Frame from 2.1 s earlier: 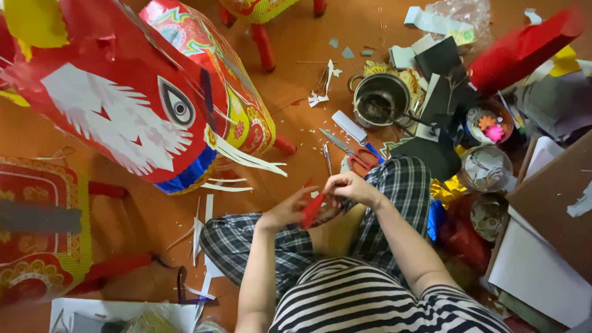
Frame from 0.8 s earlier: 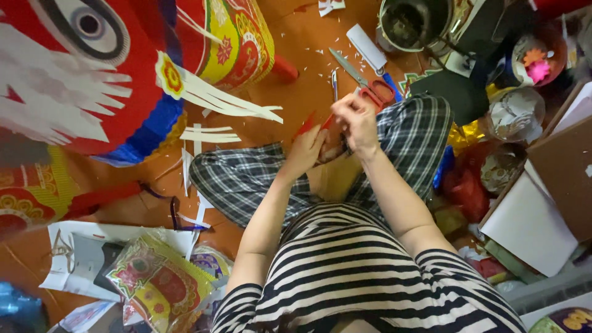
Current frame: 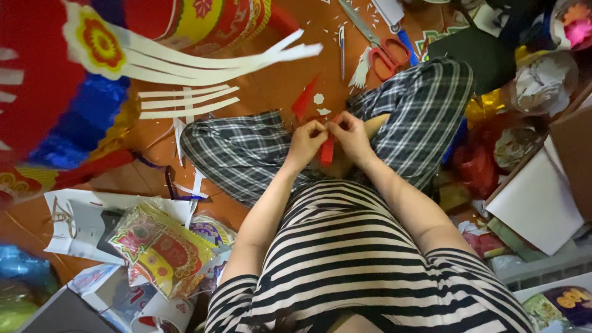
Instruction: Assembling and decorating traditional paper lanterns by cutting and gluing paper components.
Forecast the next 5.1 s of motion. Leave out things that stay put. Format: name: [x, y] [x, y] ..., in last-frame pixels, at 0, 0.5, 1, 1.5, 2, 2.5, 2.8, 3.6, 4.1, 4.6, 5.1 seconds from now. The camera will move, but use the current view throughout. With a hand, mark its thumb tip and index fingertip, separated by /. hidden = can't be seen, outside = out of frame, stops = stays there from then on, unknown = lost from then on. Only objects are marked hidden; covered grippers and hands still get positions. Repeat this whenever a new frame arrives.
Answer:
red paper cone: [327, 148] [339, 125] [318, 99] [318, 114] [318, 113] [321, 119] [324, 108] [328, 90] [320, 95] [326, 82] [350, 67]
cream stapler: hidden hidden hidden hidden hidden hidden hidden hidden hidden outside [381, 86]
left hand: [326, 136]/[326, 133] [321, 135]/[322, 127] [323, 122]/[318, 110] [306, 123]/[303, 93] [293, 119]/[294, 114] [315, 119]/[311, 110] [315, 120]/[313, 101] [315, 103]/[312, 107] [308, 109]/[310, 109] [315, 97]/[312, 100] [335, 90]/[335, 89]
right hand: [329, 125]/[333, 128] [344, 102]/[348, 105] [309, 129]/[318, 100] [321, 136]/[310, 120] [329, 110]/[330, 106] [321, 123]/[323, 118] [317, 130]/[317, 127] [491, 48]/[485, 46] outside outside [380, 93]/[378, 78]

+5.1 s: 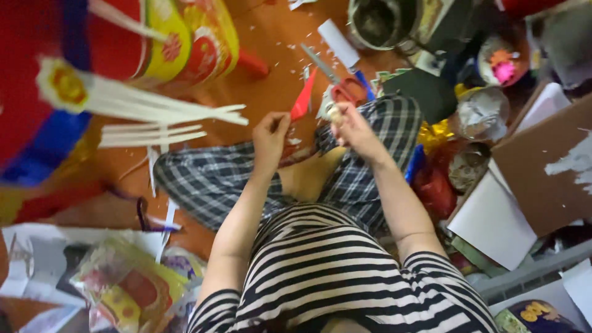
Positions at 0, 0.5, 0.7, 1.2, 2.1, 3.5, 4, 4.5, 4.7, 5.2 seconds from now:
red paper cone: [302, 98] [317, 116] [317, 114] [288, 67] stops
red paper cone: hidden [283, 112] [283, 112] [284, 118] [305, 115] [303, 123] [310, 102] [306, 101] [317, 113] [301, 126]
cream stapler: [335, 115] [308, 129] [311, 124] [324, 111] [325, 142] hidden [324, 128] [321, 121] [313, 130] [312, 124]
left hand: [292, 118]/[293, 117] [295, 129]/[297, 124] [294, 125]/[297, 118] [287, 126]/[275, 111] [296, 126]/[292, 123] [294, 125]/[295, 105] [293, 121]/[296, 123] [290, 114]/[293, 116] [296, 120]/[299, 117] [303, 136]/[303, 122]
right hand: [334, 121]/[332, 107] [307, 130]/[309, 129] [308, 121]/[311, 121] [325, 105]/[319, 98] [315, 114]/[319, 113] [299, 134]/[300, 131] [304, 126]/[308, 113] [321, 121]/[324, 107] [302, 136]/[309, 125] [293, 149]/[294, 145]

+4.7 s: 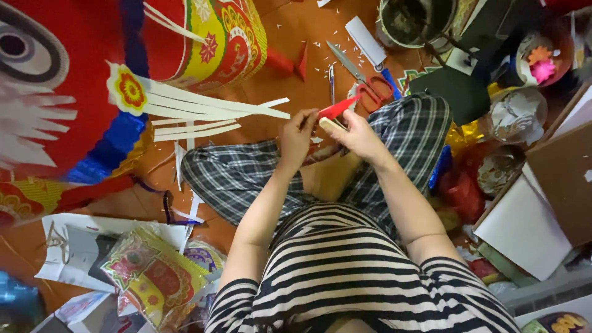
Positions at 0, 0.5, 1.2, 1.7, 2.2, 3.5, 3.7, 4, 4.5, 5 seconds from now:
red paper cone: [337, 108] [320, 121] [273, 132] [280, 132] [289, 129] [299, 155] [286, 138] [259, 114] [260, 125] [272, 127]
cream stapler: [333, 126] [326, 119] [315, 109] stops
gold foil piece: [462, 134] [462, 134] [462, 134] [462, 134] [462, 134] [462, 134] [462, 134] [462, 134] [432, 120] [444, 118]
left hand: [315, 115]/[318, 112] [322, 131]/[322, 118] [273, 136]/[279, 128] [277, 140]/[281, 134] [283, 136]/[284, 132] [278, 158]/[282, 154] [279, 140]/[279, 138] [257, 118]/[255, 117] [254, 126]/[246, 122] [266, 125]/[265, 119]
right hand: [321, 132]/[328, 121] [311, 144]/[312, 141] [357, 54]/[363, 33] [362, 32]/[365, 0] [370, 52]/[368, 32] [315, 156]/[319, 153] [329, 134]/[335, 135] [418, 104]/[418, 110] [428, 124]/[436, 114] [440, 119]/[446, 114]

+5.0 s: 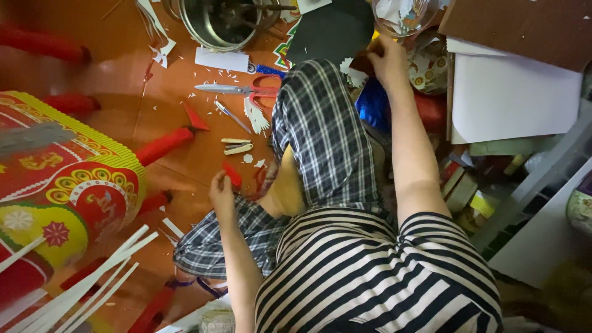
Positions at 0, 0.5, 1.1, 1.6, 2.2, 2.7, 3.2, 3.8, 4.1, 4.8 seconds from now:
red paper cone: [232, 176] [236, 194] stops
gold foil piece: [370, 54] [272, 152] [246, 159] [246, 146] [210, 160] [216, 180] [193, 174] [180, 190] [176, 192] [200, 174]
large black-handled scissors: hidden hidden hidden [410, 172] [267, 176] [223, 145] [230, 155] [243, 175] [237, 181] [232, 170]
left hand: [227, 177]/[226, 172] [278, 167]/[266, 146] [254, 154]/[240, 146] [257, 140]/[243, 139] [235, 146]/[222, 144] [249, 164]/[236, 158] [224, 152]/[215, 151] [216, 152]/[203, 152] [216, 154]/[202, 155] [232, 150]/[217, 149]
right hand: [370, 55]/[371, 46] [286, 139]/[274, 128] [405, 137]/[411, 131] [407, 177]/[408, 140] [289, 195]/[281, 164] [244, 155]/[245, 125] [258, 158]/[248, 138] [273, 183]/[259, 155] [268, 184]/[253, 160] [268, 179]/[251, 153]

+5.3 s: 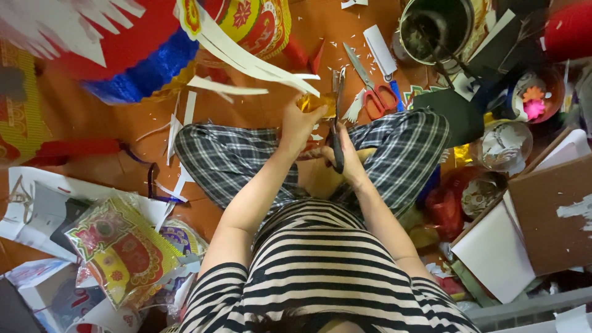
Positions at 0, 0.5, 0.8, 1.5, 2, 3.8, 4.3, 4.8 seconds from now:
gold foil piece: [317, 104] [316, 100] [309, 92] [310, 91] [313, 92] [316, 102] [328, 84] [317, 91]
large black-handled scissors: [336, 125] [336, 122] [336, 125] [334, 130] [334, 130] [337, 135] [342, 144] [336, 129]
left hand: [326, 110]/[315, 98] [324, 106]/[315, 97] [326, 94]/[304, 86] [324, 101]/[306, 85] [325, 95]/[315, 93] [326, 101]/[316, 103] [334, 83]/[326, 81] [334, 91]/[322, 88]
right hand: [317, 150]/[329, 123] [319, 145]/[329, 126] [318, 155]/[329, 120] [321, 154]/[330, 127] [321, 152]/[331, 126] [344, 149]/[327, 140] [344, 143]/[331, 149] [319, 149]/[332, 123]

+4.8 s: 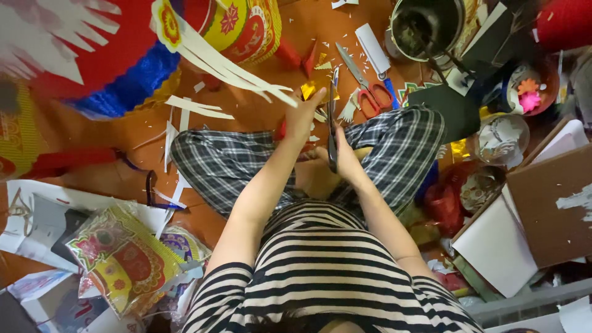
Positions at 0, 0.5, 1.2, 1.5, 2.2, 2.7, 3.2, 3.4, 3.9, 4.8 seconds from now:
gold foil piece: [310, 91] [310, 91] [318, 97] [320, 97] [311, 87] [310, 90] [317, 99] [311, 97] [321, 124] [335, 81]
large black-handled scissors: [331, 128] [331, 125] [334, 120] [336, 118] [329, 124] [329, 125] [330, 122] [330, 117] [356, 107] [502, 178]
left hand: [326, 90]/[315, 87] [328, 89]/[317, 84] [331, 92]/[324, 90] [328, 97]/[320, 93] [323, 88]/[315, 84] [321, 87]/[315, 85] [324, 94]/[320, 93] [318, 91]/[313, 91] [323, 123]/[321, 116] [275, 110]/[275, 105]
right hand: [314, 149]/[327, 122] [314, 147]/[326, 124] [317, 146]/[328, 119] [316, 138]/[329, 117] [315, 147]/[327, 115] [316, 149]/[326, 122] [316, 143]/[324, 119] [320, 130]/[323, 111] [345, 121]/[356, 100] [483, 194]/[500, 183]

